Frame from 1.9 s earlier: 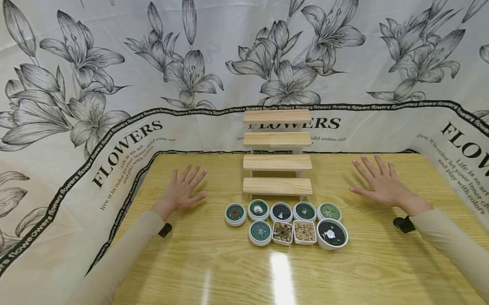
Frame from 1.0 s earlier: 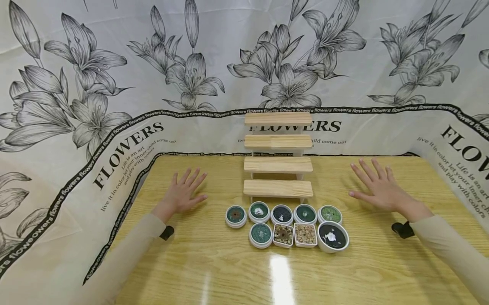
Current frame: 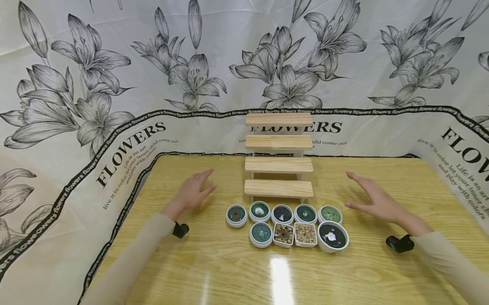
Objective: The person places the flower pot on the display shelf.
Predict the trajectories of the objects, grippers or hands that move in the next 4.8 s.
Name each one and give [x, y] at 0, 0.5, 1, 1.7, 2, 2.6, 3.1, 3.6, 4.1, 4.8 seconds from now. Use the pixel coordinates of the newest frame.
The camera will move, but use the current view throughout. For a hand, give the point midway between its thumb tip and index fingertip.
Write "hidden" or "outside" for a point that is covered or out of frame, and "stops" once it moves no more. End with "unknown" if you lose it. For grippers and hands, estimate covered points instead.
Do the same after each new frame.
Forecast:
left hand: [222, 177] [229, 173] [235, 167] [241, 159] [245, 157] [251, 151] [256, 157] stops
right hand: [352, 187] [350, 191] [349, 196] [343, 204] [345, 204] [342, 209] [339, 212] [336, 213] [336, 215] [339, 210]

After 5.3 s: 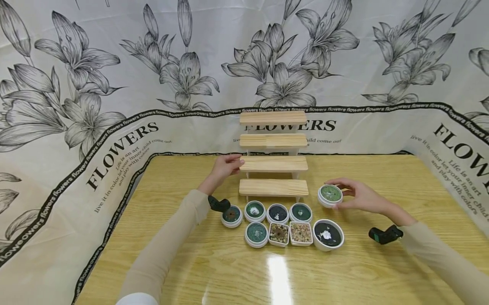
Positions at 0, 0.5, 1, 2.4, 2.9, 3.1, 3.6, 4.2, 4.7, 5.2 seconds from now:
small round white pot with light green top: [330, 196] [320, 184] [304, 174] [267, 139] [263, 128] [262, 124] [258, 117] [258, 113] stops
right hand: [335, 195] [326, 183] [309, 173] [274, 138] [270, 127] [269, 123] [264, 115] [264, 112] stops

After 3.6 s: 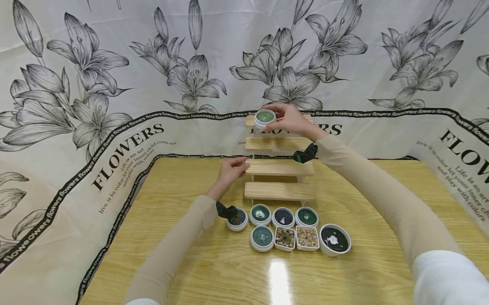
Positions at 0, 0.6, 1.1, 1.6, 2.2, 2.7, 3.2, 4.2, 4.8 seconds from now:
right hand: [271, 118] [271, 115] [271, 113] [272, 112] [273, 112] [285, 117] [302, 127] [314, 174] [334, 200]

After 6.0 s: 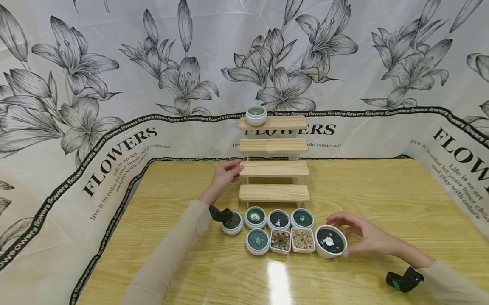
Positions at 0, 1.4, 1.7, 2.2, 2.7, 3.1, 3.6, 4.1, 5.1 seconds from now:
large round white pot with black top: [330, 241] [330, 243] [332, 238] [333, 227] [326, 213] [313, 205] [303, 188] [296, 168] [287, 144]
right hand: [341, 234] [337, 239] [338, 234] [339, 223] [331, 210] [319, 201] [309, 184] [301, 165] [293, 139]

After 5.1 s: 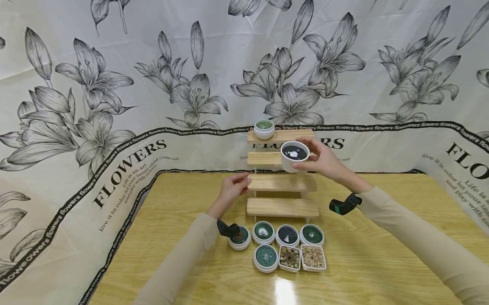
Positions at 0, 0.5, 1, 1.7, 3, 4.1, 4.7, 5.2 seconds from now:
large round white pot with black top: [295, 157] [291, 145] [290, 133] [287, 124] stops
right hand: [301, 152] [299, 140] [298, 128] [295, 118] [296, 123] [307, 130] [318, 150] [325, 174]

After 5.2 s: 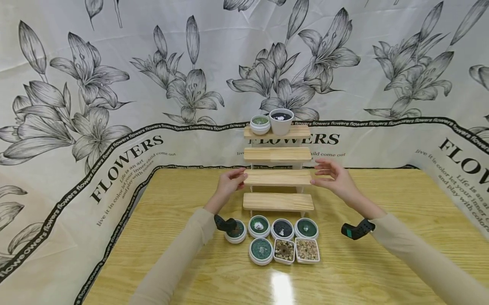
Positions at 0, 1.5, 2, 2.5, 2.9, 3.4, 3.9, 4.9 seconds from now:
small round white pot with dark green top: [306, 229] [306, 229] [306, 229] [306, 229] [307, 229] [315, 228] [316, 228] [321, 222]
right hand: [320, 169] [325, 222] [321, 226] [318, 227] [318, 228] [325, 227] [325, 226] [329, 221]

